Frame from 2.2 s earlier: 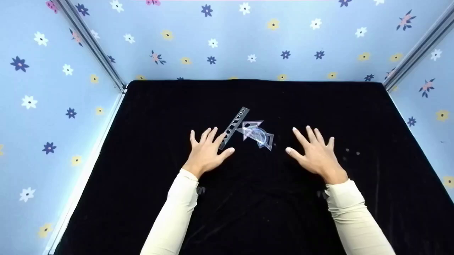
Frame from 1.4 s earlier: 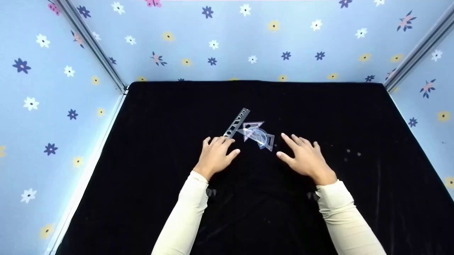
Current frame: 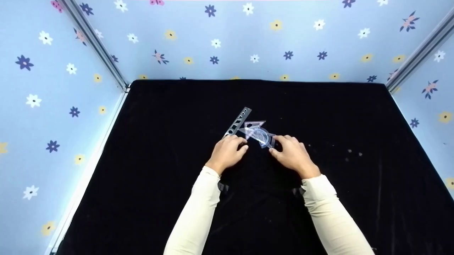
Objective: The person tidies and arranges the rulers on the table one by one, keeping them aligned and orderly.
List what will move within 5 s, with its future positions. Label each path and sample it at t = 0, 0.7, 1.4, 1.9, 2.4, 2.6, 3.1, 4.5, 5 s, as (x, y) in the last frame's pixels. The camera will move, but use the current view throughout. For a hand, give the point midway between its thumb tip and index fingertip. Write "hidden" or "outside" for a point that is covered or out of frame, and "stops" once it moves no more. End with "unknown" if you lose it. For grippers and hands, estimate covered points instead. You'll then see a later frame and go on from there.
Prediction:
left hand: (242, 141) (248, 137) (249, 128) (250, 126) (249, 126) (250, 126) (248, 127) (246, 128) (243, 129)

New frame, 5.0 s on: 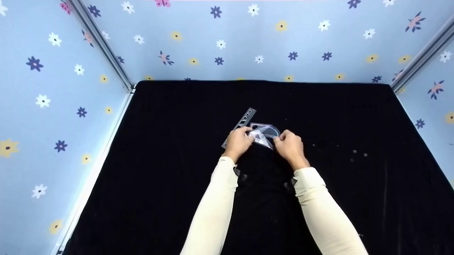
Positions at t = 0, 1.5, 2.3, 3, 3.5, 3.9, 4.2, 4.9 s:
left hand: (248, 129) (233, 131) stops
right hand: (273, 137) (269, 143) (268, 143) (270, 143) (269, 143) (268, 143) (267, 143) (264, 142)

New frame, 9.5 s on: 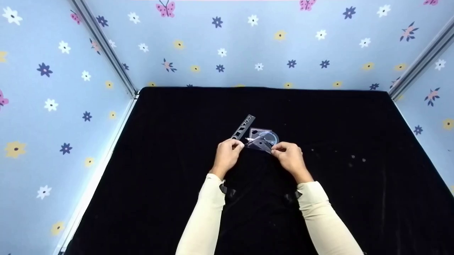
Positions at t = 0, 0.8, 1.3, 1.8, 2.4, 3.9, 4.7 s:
gray translucent isosceles set square: (259, 145) (257, 145) (254, 146) (250, 149) (242, 152) (228, 160) (227, 164)
left hand: (238, 143) (235, 146) (233, 147) (229, 151) (220, 155) (206, 159) (207, 163)
right hand: (267, 147) (265, 146) (264, 146) (261, 149) (253, 152) (238, 162) (237, 164)

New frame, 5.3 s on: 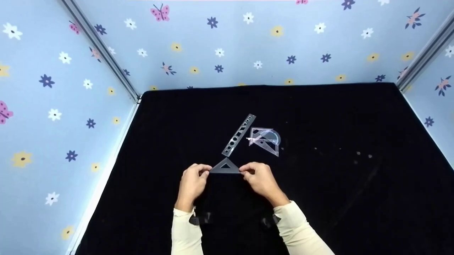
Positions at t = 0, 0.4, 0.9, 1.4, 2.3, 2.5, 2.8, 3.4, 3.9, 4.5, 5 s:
gray translucent isosceles set square: (226, 167) (222, 168) (222, 168) (221, 170) (218, 169) (217, 168) (216, 169) (215, 170) (208, 172) stops
right hand: (237, 168) (236, 169) (235, 171) (234, 172) (233, 170) (233, 170) (234, 170) (235, 169) (235, 167) (245, 160) (256, 156)

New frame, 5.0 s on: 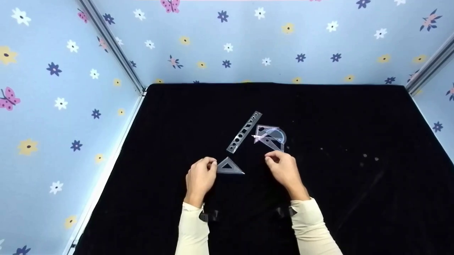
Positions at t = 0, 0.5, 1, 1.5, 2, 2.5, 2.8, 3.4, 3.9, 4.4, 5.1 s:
left hand: (211, 158) (227, 158) (241, 153) (247, 148) (250, 138) (252, 137) (252, 139) (256, 142) (256, 139) (253, 139) (251, 141)
right hand: (261, 154) (272, 152) (276, 151) (276, 151) (277, 150) (278, 150) (279, 149) (280, 148) (285, 147) stops

